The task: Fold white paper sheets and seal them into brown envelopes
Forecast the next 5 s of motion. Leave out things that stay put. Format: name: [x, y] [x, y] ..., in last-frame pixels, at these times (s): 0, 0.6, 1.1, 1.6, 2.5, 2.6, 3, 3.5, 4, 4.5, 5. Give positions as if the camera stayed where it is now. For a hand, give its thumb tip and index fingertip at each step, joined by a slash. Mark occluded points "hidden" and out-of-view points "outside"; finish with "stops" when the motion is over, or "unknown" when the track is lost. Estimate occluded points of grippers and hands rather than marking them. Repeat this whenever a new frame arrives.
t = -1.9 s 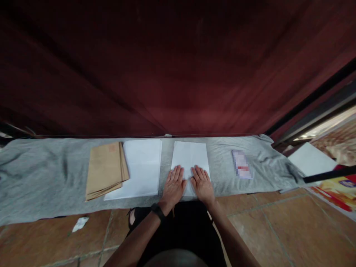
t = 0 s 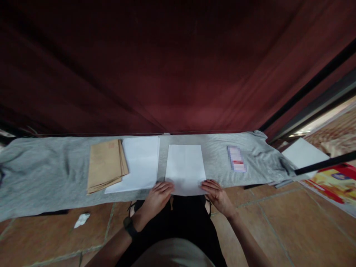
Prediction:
white paper sheet: [185, 169] [185, 170] [187, 162] [186, 160] [190, 153] [192, 151] [193, 159] [183, 170] [182, 166] stops
left hand: [168, 193]/[175, 192] [159, 190]/[172, 187] [170, 174]/[170, 175] [171, 162]/[168, 169] [176, 161]/[176, 158] [176, 163]/[175, 160] [175, 150]/[173, 153] [169, 162]/[169, 162] [187, 170]/[188, 162] [173, 187]/[176, 174] [165, 180]/[169, 180]
right hand: [208, 194]/[200, 187] [210, 188]/[201, 183] [205, 176]/[203, 178] [203, 168]/[203, 171] [209, 156]/[208, 160] [213, 153]/[212, 157] [219, 138]/[218, 143] [206, 182]/[198, 173] [202, 192]/[191, 181] [204, 193]/[196, 183] [204, 186]/[199, 182]

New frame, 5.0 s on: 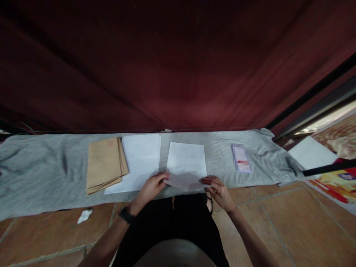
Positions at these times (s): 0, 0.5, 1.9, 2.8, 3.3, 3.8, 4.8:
white paper sheet: [186, 166] [187, 162] [186, 155] stops
left hand: [166, 181]/[170, 180] [168, 170]/[166, 176] [170, 152]/[167, 155] [182, 154]/[182, 148] [183, 159]/[186, 149] [183, 156]/[182, 148] [182, 166]/[181, 156]
right hand: [207, 188]/[201, 183] [206, 173]/[204, 176] [203, 155]/[206, 156] [189, 160]/[191, 152] [181, 152]/[181, 146] [196, 155]/[199, 147] [196, 155]/[199, 147]

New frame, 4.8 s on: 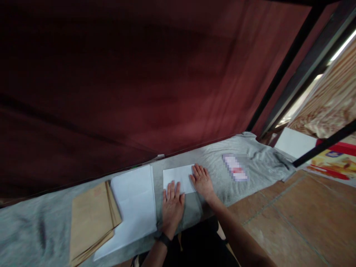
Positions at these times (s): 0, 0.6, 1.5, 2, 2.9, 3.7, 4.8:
white paper sheet: [181, 179] [181, 180] [179, 187] [184, 188] [183, 189] [183, 189] [188, 196]
right hand: [192, 176]/[193, 167] [197, 175]/[197, 178] [198, 186]/[196, 182] [188, 189]/[186, 179] [191, 188]/[190, 178] [180, 189]/[179, 178] [193, 181]/[196, 182]

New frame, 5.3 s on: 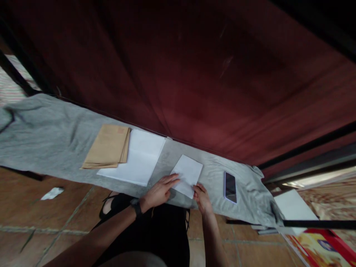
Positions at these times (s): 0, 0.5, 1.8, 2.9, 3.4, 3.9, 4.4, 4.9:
white paper sheet: [186, 175] [182, 179] [183, 182] [184, 176] [185, 176] [194, 171] [190, 171] [183, 172]
left hand: [165, 192]/[181, 183] [167, 189]/[173, 190] [166, 191]/[172, 191] [172, 173]/[169, 176] [173, 172]/[170, 174] [183, 174]/[182, 174] [180, 174]/[177, 174] [175, 180]/[171, 182]

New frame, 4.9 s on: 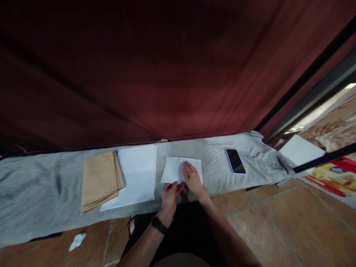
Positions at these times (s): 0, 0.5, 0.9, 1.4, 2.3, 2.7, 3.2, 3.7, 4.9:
white paper sheet: [182, 171] [184, 172] [184, 172] [184, 172] [184, 172] [184, 172] [184, 172] [184, 172] [181, 178]
left hand: [179, 180]/[176, 184] [185, 175]/[186, 168] [180, 173]/[176, 163] [183, 173]/[186, 163] [168, 172]/[164, 162] [167, 177]/[165, 163] [177, 176]/[176, 165] [176, 178]/[171, 167] [167, 199]/[177, 184]
right hand: [185, 170]/[183, 163] [182, 181]/[180, 170] [193, 174]/[194, 165] [183, 171]/[182, 163] [196, 169]/[198, 161] [178, 174]/[180, 166] [193, 174]/[194, 165] [196, 173]/[198, 164] [190, 196]/[184, 194]

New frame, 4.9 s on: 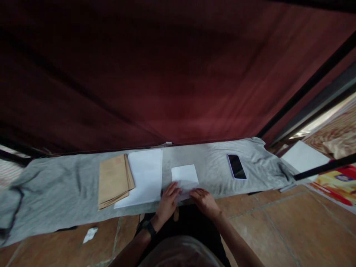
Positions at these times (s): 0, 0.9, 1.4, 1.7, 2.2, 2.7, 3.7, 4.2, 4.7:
left hand: [172, 200]/[181, 187] [174, 184]/[175, 186] [173, 179]/[173, 180] [174, 176]/[172, 178] [174, 175]/[172, 177] [186, 181]/[185, 174] [183, 181]/[179, 171] [186, 184]/[183, 173] [183, 185]/[181, 173]
right hand: [193, 198]/[187, 196] [197, 183]/[197, 182] [196, 177]/[197, 176] [195, 174]/[197, 173] [189, 180]/[188, 172] [189, 182]/[188, 173] [194, 178]/[195, 169] [194, 179]/[195, 169] [182, 182]/[179, 174]

